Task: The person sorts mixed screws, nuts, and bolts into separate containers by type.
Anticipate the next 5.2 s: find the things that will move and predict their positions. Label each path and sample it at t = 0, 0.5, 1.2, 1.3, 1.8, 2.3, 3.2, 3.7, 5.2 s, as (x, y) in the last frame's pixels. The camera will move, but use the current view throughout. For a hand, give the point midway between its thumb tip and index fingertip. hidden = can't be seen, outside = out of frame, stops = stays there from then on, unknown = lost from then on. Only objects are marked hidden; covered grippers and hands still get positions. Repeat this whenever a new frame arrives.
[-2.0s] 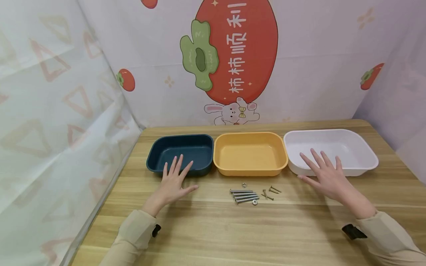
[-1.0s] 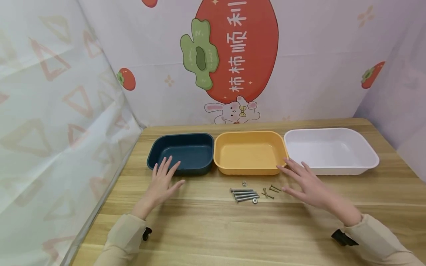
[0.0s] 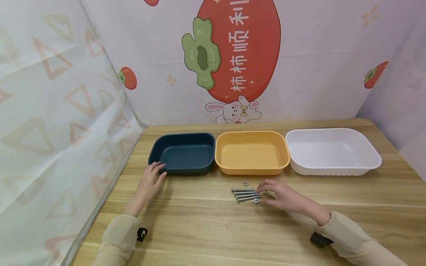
silver hex nut: (256, 201) (256, 201) (255, 201) (255, 201) (255, 202) (250, 199) (227, 183) (219, 175) (206, 163)
right hand: (259, 199) (256, 202) (256, 204) (256, 203) (255, 204) (249, 201) (227, 185) (217, 177) (205, 163)

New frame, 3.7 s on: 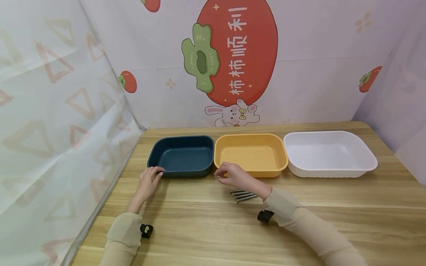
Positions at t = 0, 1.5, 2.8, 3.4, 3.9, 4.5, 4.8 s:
silver hex nut: (218, 177) (206, 165) stops
right hand: (216, 179) (205, 165) (226, 179) (237, 186) (242, 189) stops

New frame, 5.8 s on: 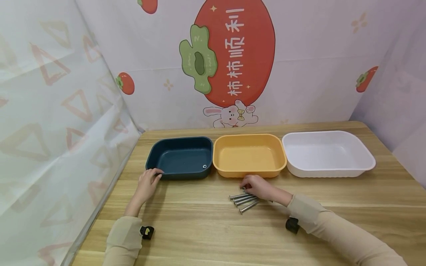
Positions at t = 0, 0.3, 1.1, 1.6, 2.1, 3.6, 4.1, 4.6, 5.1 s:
silver hex nut: (243, 188) (243, 189) (237, 189) (232, 188) (222, 183) (202, 167) (199, 166) (190, 155) (190, 155)
right hand: (243, 191) (243, 190) (236, 191) (231, 190) (222, 185) (201, 169) (198, 168) (198, 167) (210, 173)

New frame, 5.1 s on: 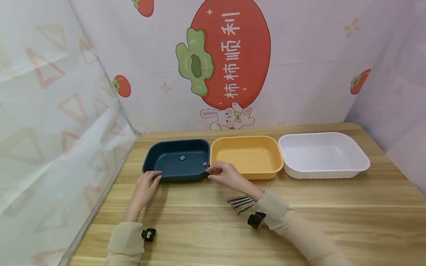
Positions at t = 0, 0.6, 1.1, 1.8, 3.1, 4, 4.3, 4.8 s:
long silver bolt: (246, 208) (246, 208) (246, 208) (246, 208) (248, 209) (248, 209) (249, 206) (250, 199)
left hand: (160, 176) (181, 172) (201, 171) (219, 174) (226, 175) stops
right hand: (207, 176) (226, 184) (238, 190) (248, 204) (250, 209) (250, 210) (250, 208) (253, 201)

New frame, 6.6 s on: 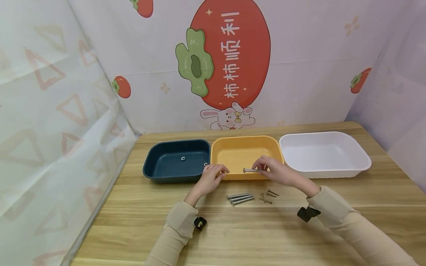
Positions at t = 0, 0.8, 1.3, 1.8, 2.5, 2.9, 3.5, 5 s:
long silver bolt: (254, 170) (256, 162) (257, 158) (261, 158) stops
right hand: (257, 172) (259, 163) (259, 159) (258, 162) (254, 173) (252, 181) (247, 192) (243, 202)

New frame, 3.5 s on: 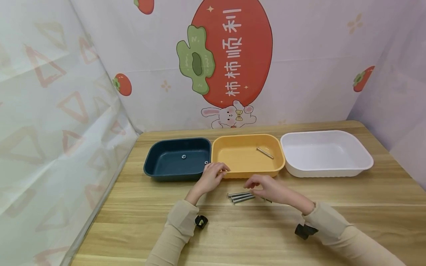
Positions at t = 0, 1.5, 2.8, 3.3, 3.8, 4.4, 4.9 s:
long silver bolt: (244, 199) (244, 199) (246, 206) (246, 207) (248, 204) (252, 198) (255, 187)
right hand: (248, 191) (244, 201) (246, 207) (246, 208) (248, 206) (252, 200) (256, 189)

